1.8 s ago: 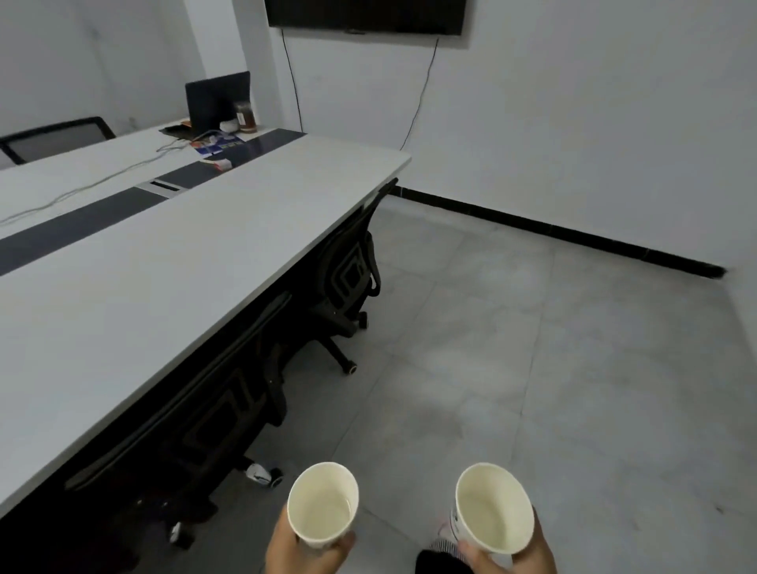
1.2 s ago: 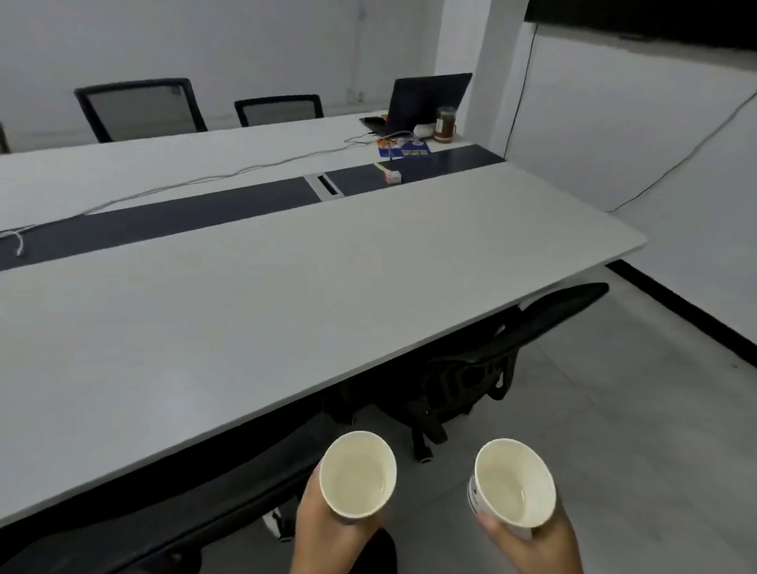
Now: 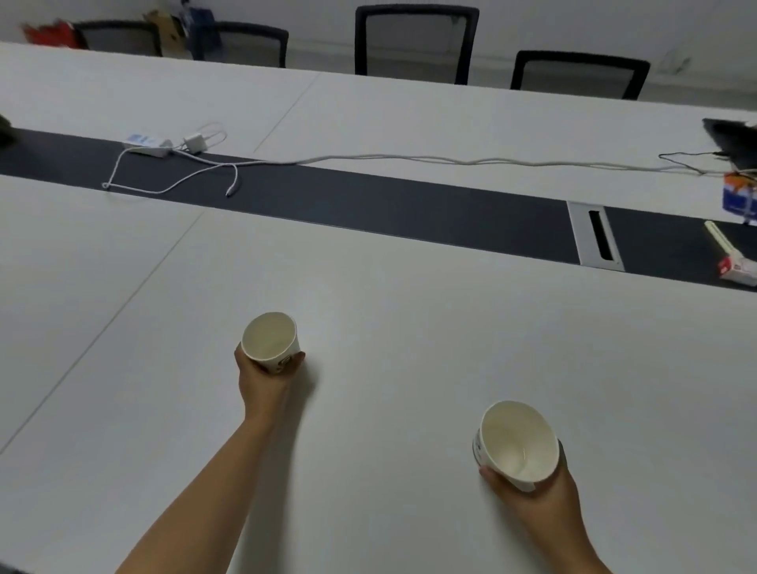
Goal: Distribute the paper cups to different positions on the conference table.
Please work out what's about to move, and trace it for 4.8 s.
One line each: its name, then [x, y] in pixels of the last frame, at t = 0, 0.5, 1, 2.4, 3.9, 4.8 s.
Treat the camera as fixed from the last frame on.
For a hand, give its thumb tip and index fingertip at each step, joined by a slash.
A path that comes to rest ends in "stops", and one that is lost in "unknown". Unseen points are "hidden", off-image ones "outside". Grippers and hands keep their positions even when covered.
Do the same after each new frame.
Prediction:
white paper cup: [517, 445] [610, 448] outside outside hidden hidden
left hand: [302, 356]/[259, 338] [396, 451]/[369, 418] [553, 447]/[522, 400] [542, 544]/[542, 509] unknown
right hand: [479, 477]/[515, 426] [550, 468]/[598, 431] outside outside/[684, 530] unknown

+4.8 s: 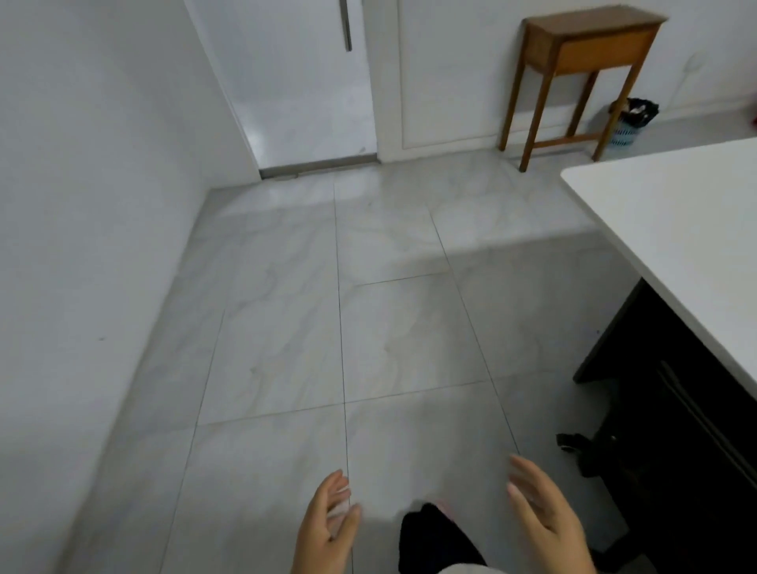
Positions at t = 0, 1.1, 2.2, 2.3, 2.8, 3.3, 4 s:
left hand: [357, 512]/[349, 474] [442, 166]/[442, 161] [606, 83]/[614, 81] [622, 89]/[629, 87] outside outside outside
right hand: [500, 492]/[499, 465] [500, 162]/[507, 152] [648, 91]/[662, 87] [665, 95]/[681, 90] outside outside outside

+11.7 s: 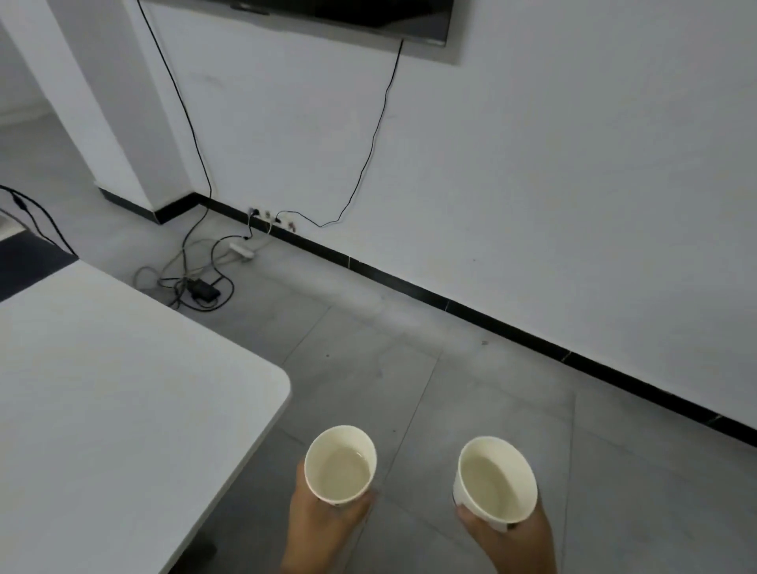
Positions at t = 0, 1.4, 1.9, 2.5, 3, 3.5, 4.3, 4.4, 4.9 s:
white paper cup: [341, 466] [160, 161] [96, 117] outside outside outside outside outside outside
white paper cup: [494, 483] [225, 120] [142, 78] outside outside outside outside outside outside
left hand: [378, 501]/[335, 458] [184, 163]/[157, 177] [119, 125]/[92, 128] outside outside outside outside outside outside
right hand: [414, 511]/[456, 451] [231, 149]/[229, 135] [151, 106]/[146, 95] [20, 92]/[4, 80] outside outside outside outside outside

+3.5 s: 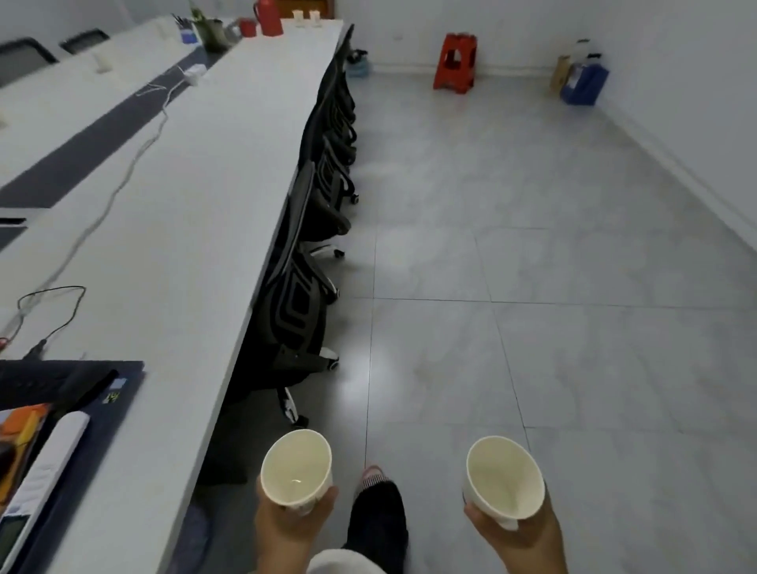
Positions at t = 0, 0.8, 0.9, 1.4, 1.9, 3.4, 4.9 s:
white paper cup: [297, 471] [339, 197] [335, 174] [221, 149] [129, 204] [114, 214] [114, 214]
white paper cup: [504, 480] [397, 168] [384, 145] [277, 103] [217, 125] [209, 115] [230, 41]
left hand: [329, 495]/[287, 467] [360, 212]/[329, 204] [354, 187]/[328, 184] [239, 157]/[208, 164] [148, 205]/[121, 222] [212, 146]/[196, 183] [271, 124]/[264, 107]
right hand: [452, 525]/[487, 467] [390, 197]/[393, 169] [380, 172]/[381, 145] [279, 126]/[273, 100] [216, 140]/[212, 128] [209, 127]/[208, 112] [246, 78]/[231, 62]

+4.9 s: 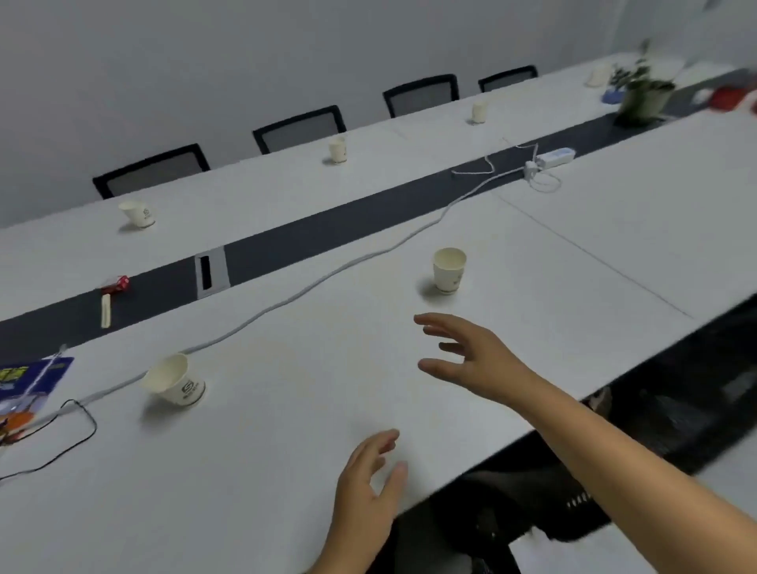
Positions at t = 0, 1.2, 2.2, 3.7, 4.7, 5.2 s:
left hand: [401, 457]/[402, 432] outside outside outside outside outside

